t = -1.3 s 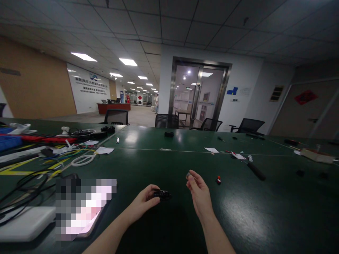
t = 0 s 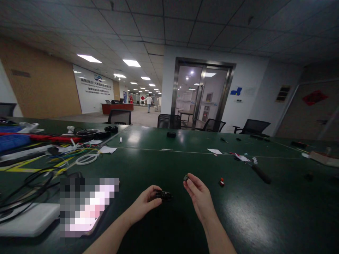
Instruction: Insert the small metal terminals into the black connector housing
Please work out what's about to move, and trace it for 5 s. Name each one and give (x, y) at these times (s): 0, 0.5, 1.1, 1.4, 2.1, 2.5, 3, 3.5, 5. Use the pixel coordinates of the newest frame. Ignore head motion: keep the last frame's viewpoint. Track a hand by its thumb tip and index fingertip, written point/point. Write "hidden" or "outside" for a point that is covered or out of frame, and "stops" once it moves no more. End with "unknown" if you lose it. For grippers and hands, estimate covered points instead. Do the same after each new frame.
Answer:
small metal terminal: (186, 178) (186, 178) (181, 181) (176, 184) (166, 194) stops
right hand: (189, 180)/(189, 174) (188, 180)/(188, 174) (183, 182)/(183, 177) (178, 187)/(178, 180) (169, 199)/(166, 193) (167, 203)/(165, 197) (169, 202)/(166, 191) (169, 200)/(166, 194) (170, 199)/(168, 189)

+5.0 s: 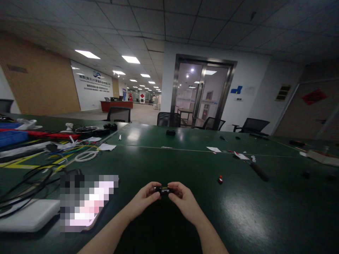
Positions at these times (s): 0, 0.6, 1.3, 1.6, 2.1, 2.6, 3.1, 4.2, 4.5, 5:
small metal terminal: (165, 189) (165, 190) (165, 192) (165, 192) (165, 191) (169, 186) (177, 180) (186, 175) stops
right hand: (169, 196)/(167, 186) (169, 196)/(167, 186) (166, 198)/(165, 190) (167, 197)/(164, 192) (167, 195)/(165, 191) (171, 188)/(169, 184) (178, 181)/(178, 176) (188, 176)/(186, 173) stops

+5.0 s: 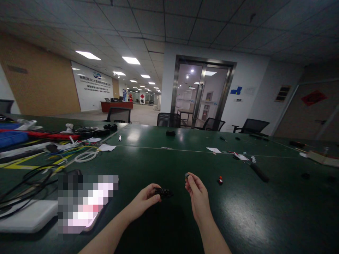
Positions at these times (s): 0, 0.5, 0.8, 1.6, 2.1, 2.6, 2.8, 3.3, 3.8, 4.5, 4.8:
small metal terminal: (187, 176) (185, 176) (176, 180) (164, 193) (164, 192) stops
right hand: (189, 177)/(187, 174) (187, 178)/(186, 174) (178, 182)/(177, 178) (166, 196)/(163, 194) (166, 201)/(164, 190) (167, 199)/(164, 188) (168, 198)/(166, 184) (169, 195)/(167, 184) stops

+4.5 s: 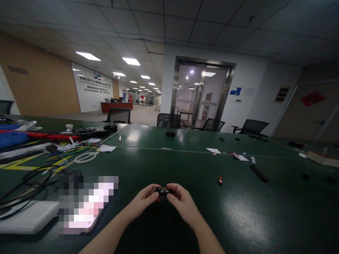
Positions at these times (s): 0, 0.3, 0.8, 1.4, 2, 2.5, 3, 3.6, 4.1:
small metal terminal: (164, 190) (163, 191) (163, 191) (164, 191) (164, 191) (164, 192) (165, 191) (176, 181) (183, 179)
right hand: (168, 195)/(166, 186) (168, 196)/(166, 186) (167, 195)/(167, 185) (167, 195)/(167, 186) (167, 196)/(165, 188) (166, 196)/(163, 190) (167, 194)/(165, 188) (178, 182)/(177, 178) (185, 179)/(183, 176)

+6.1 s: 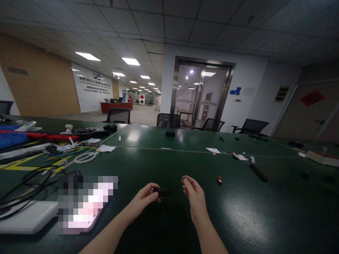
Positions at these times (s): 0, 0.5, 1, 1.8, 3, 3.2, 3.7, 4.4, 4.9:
small metal terminal: (183, 179) (174, 182) (164, 191) (164, 192) (162, 195) stops
left hand: (158, 192)/(161, 190) (159, 194)/(161, 189) (159, 195)/(162, 190) (159, 195)/(161, 189) (156, 201)/(159, 193) stops
right hand: (185, 179)/(184, 177) (175, 184)/(174, 179) (166, 194)/(163, 189) (166, 202)/(164, 186) (168, 199)/(168, 187) (168, 198)/(169, 188) (168, 199)/(168, 190) stops

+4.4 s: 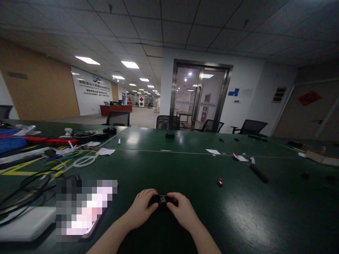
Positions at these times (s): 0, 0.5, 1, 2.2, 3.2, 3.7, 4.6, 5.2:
small metal terminal: (163, 199) (163, 199) (162, 200) (179, 181) (187, 177) (186, 178) (180, 181) (164, 197)
right hand: (169, 204)/(168, 194) (169, 204)/(167, 195) (166, 206)/(163, 199) (180, 184)/(179, 179) (189, 180)/(188, 174) (188, 180)/(187, 175) (182, 184)/(180, 179) (167, 201)/(163, 195)

